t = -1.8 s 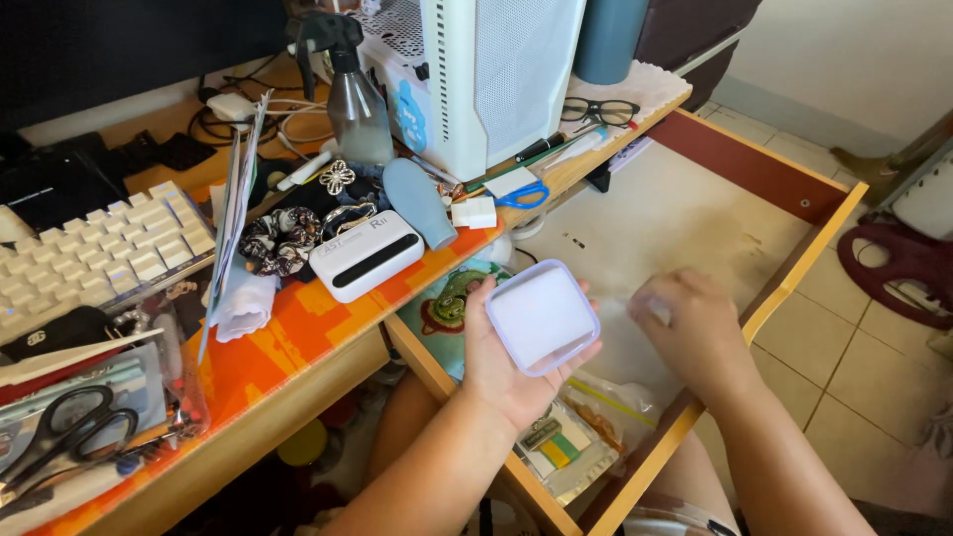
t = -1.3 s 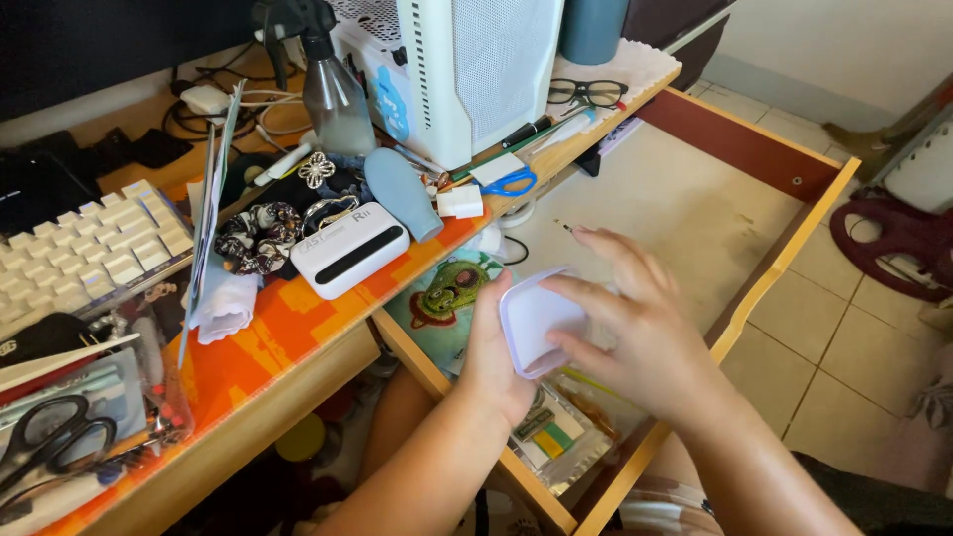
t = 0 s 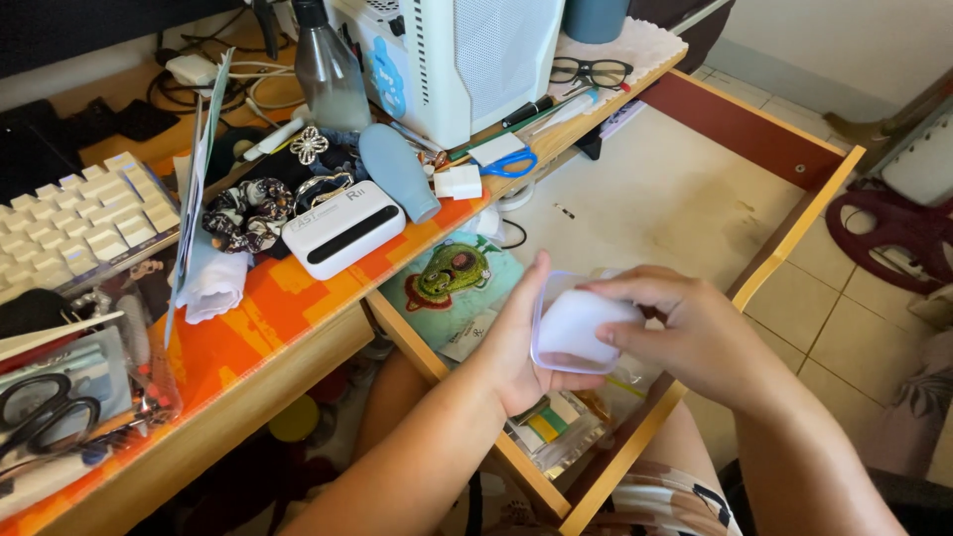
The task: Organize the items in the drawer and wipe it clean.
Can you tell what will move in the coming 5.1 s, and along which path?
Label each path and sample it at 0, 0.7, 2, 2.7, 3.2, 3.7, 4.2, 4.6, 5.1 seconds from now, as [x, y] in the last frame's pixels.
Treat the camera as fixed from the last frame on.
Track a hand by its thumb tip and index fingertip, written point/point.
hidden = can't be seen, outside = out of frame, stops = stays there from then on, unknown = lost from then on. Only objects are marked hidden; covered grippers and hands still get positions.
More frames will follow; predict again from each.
small lavender plastic container: [575, 325] [560, 313] [530, 280] [536, 297] [577, 299] [574, 309] [604, 274] stops
lavender lid with cartoon print: hidden hidden [611, 305] [540, 286] [577, 293] [574, 305] [604, 270] stops
white square pad: [587, 325] [560, 309] [531, 277] hidden hidden hidden hidden hidden hidden
tiny white square piece: hidden [593, 234] [463, 217] stops
teal pouch with green cartoon figure: [451, 286] [451, 286] [451, 286] [451, 286] [451, 286] [451, 286] [451, 286] [456, 270] [446, 251]
left hand: [536, 255]/[599, 292] [519, 265]/[583, 280] [523, 284]/[507, 269] [522, 276]/[519, 260] [554, 264]/[554, 241] [534, 265]/[533, 250] [573, 326]/[536, 316] [524, 299]/[455, 267] [487, 289]/[456, 252]
right hand: [608, 336]/[587, 295] [606, 240]/[603, 220] [631, 346]/[594, 276] [543, 373]/[524, 296] [625, 259]/[597, 252] [634, 283]/[593, 264] [649, 235]/[635, 235] [639, 257]/[629, 250] [638, 266]/[624, 251]

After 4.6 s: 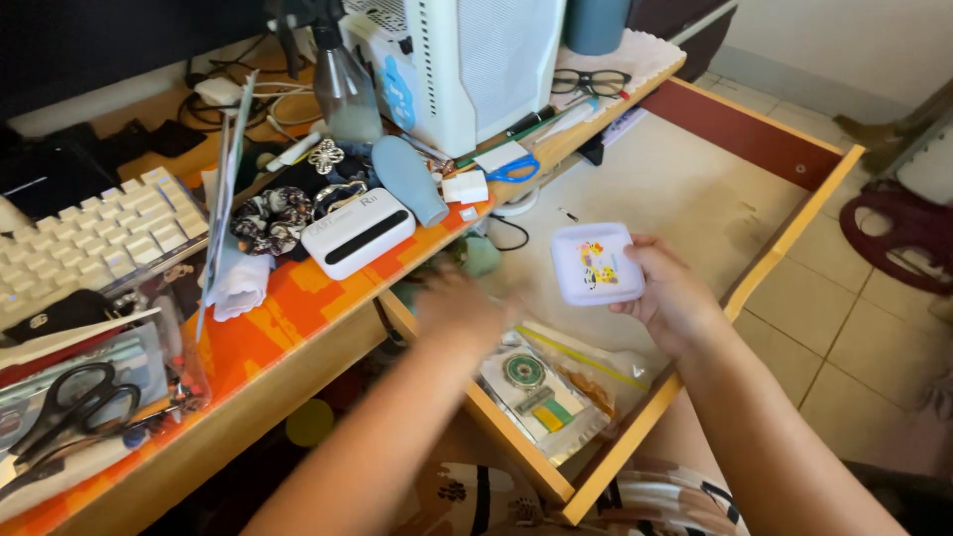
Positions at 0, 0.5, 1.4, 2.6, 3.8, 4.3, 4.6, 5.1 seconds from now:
teal pouch with green cartoon figure: [459, 265] [450, 249] [418, 275] [467, 264] stops
black cord: [511, 235] [511, 235] [511, 235] [692, 289] [606, 206] [628, 206] [620, 235] [619, 213]
left hand: [525, 292]/[458, 264] [490, 285]/[460, 251] [514, 334]/[459, 289] [651, 243]/[653, 249] [419, 94]/[438, 113] [583, 222]/[600, 225] [609, 262]/[618, 273] [615, 240]/[612, 256]
right hand: [635, 250]/[625, 243] [635, 259]/[621, 245] [443, 245]/[428, 230] [741, 183]/[724, 176] [681, 236]/[671, 254] [667, 207]/[655, 233] [630, 214]/[618, 214] [631, 215]/[614, 232]

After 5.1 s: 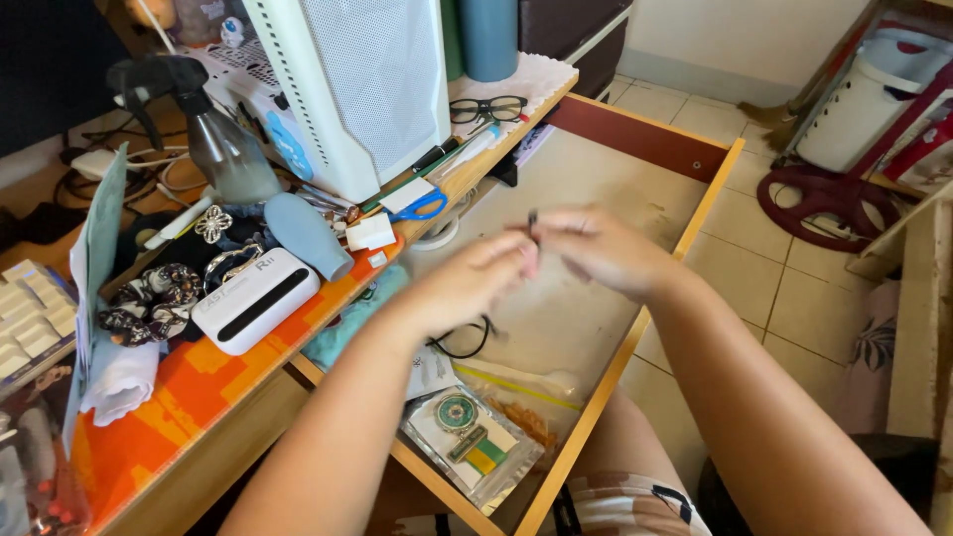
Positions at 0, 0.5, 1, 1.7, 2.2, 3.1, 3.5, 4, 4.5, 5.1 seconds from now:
black cord: [532, 231] [544, 256] [550, 252] [523, 245] [533, 268] [517, 238] [529, 272] [520, 273] [505, 246] hidden
left hand: [526, 260]/[528, 276] [512, 243]/[516, 262] [510, 247]/[516, 270] [528, 275]/[532, 298] [513, 265]/[522, 288] [517, 276]/[526, 291] [517, 260]/[508, 268] [508, 255]/[516, 251] [493, 237]/[495, 234] [479, 254]/[448, 203]
right hand: [537, 233]/[527, 251] [549, 245]/[538, 273] [574, 241]/[574, 270] [529, 249]/[511, 260] [533, 256]/[529, 275] [531, 234]/[501, 238] [529, 243]/[534, 281] [523, 241]/[517, 270] [503, 227]/[497, 225] [474, 162]/[466, 156]

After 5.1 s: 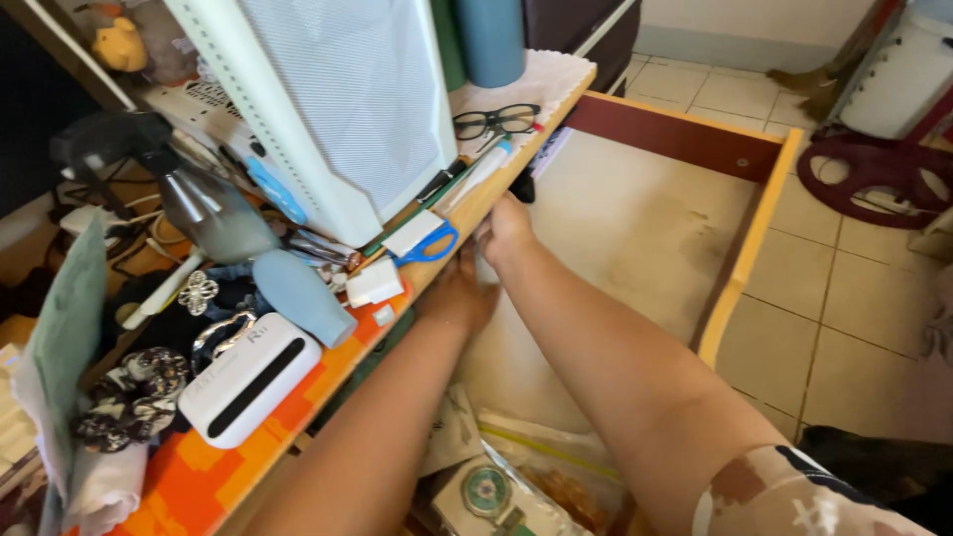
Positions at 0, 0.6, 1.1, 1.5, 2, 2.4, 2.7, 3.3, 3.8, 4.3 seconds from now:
spray bottle with black trigger: [201, 204] [201, 204] [201, 204] [201, 204] [201, 204] [201, 204] [228, 206] [207, 226] [502, 433] [768, 462]
white cloth: [104, 488] [104, 488] [104, 488] [104, 488] [104, 488] [104, 488] [104, 488] [41, 433] [306, 297] [605, 392]
stack of green and blue papers: [63, 350] [63, 350] [63, 350] [63, 350] [63, 350] [63, 350] [63, 350] outside [46, 390] [46, 390]
left hand: [500, 287]/[460, 232] [520, 307]/[470, 237] [518, 309]/[470, 240] [516, 305]/[467, 238] [532, 308]/[480, 249] [271, 299]/[287, 289] [78, 390]/[108, 373] outside [228, 274]/[243, 251] [648, 340]/[665, 328]
right hand: [486, 182]/[477, 176] [451, 202]/[455, 183] [445, 210]/[449, 194] [481, 230]/[464, 205] [492, 243]/[506, 237] [224, 185]/[226, 112] [200, 190]/[201, 163] [184, 153]/[141, 88] [490, 293]/[464, 288] [729, 342]/[698, 335]

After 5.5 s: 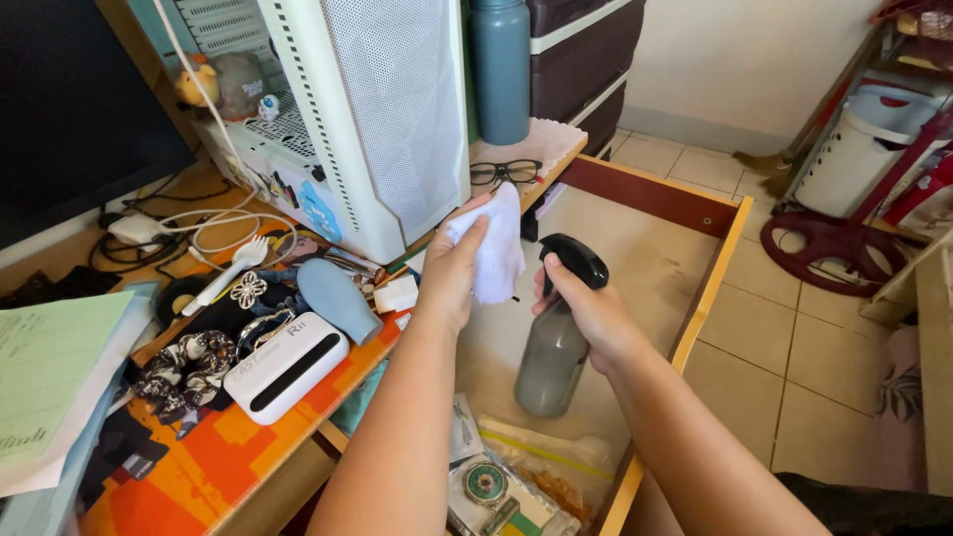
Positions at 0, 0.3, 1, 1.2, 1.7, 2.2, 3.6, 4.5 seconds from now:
spray bottle with black trigger: [557, 335] [559, 342] [586, 158] [561, 98] [535, 104] [535, 112] stops
white cloth: [493, 243] [499, 239] [500, 262] [506, 261] [499, 245] [554, 291] [606, 256] [549, 267]
left hand: [484, 219]/[488, 198] [482, 218]/[485, 196] [464, 239]/[474, 226] [471, 240]/[481, 229] [465, 233]/[472, 222] [527, 259]/[537, 253] [508, 287]/[509, 283] [499, 295]/[491, 283]
right hand: [551, 258]/[542, 277] [549, 266]/[531, 279] [589, 133]/[593, 86] [550, 85]/[562, 45] [531, 103]/[549, 78] [573, 281]/[544, 283] [597, 264]/[581, 233] [558, 274]/[522, 268]

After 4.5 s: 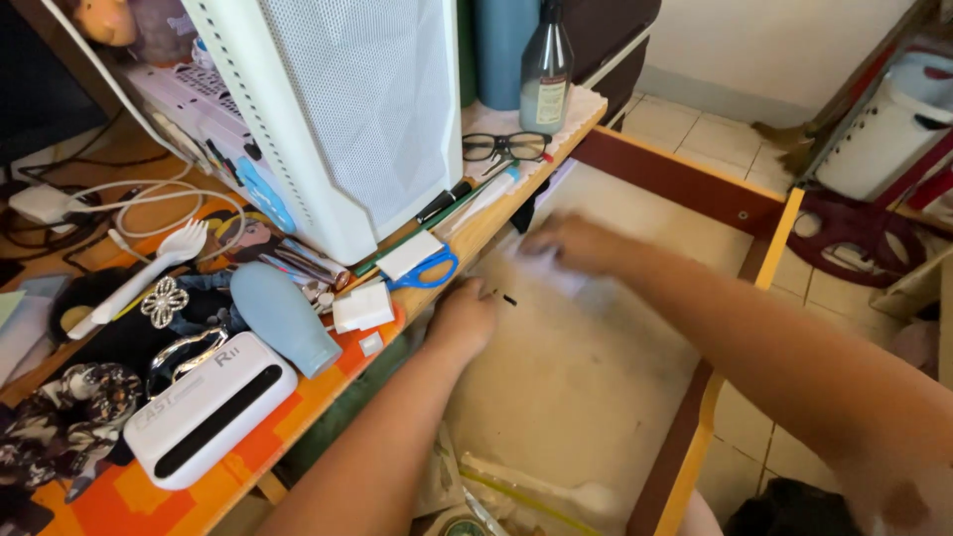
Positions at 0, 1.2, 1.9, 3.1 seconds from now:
white cloth: [548, 265] [644, 215] [579, 429] [640, 236]
left hand: [489, 296]/[480, 279] [521, 318]/[534, 304] [517, 316]/[537, 305] [479, 300]/[481, 289]
right hand: [558, 272]/[517, 264] [646, 240]/[642, 196] [604, 457]/[575, 420] [631, 256]/[624, 219]

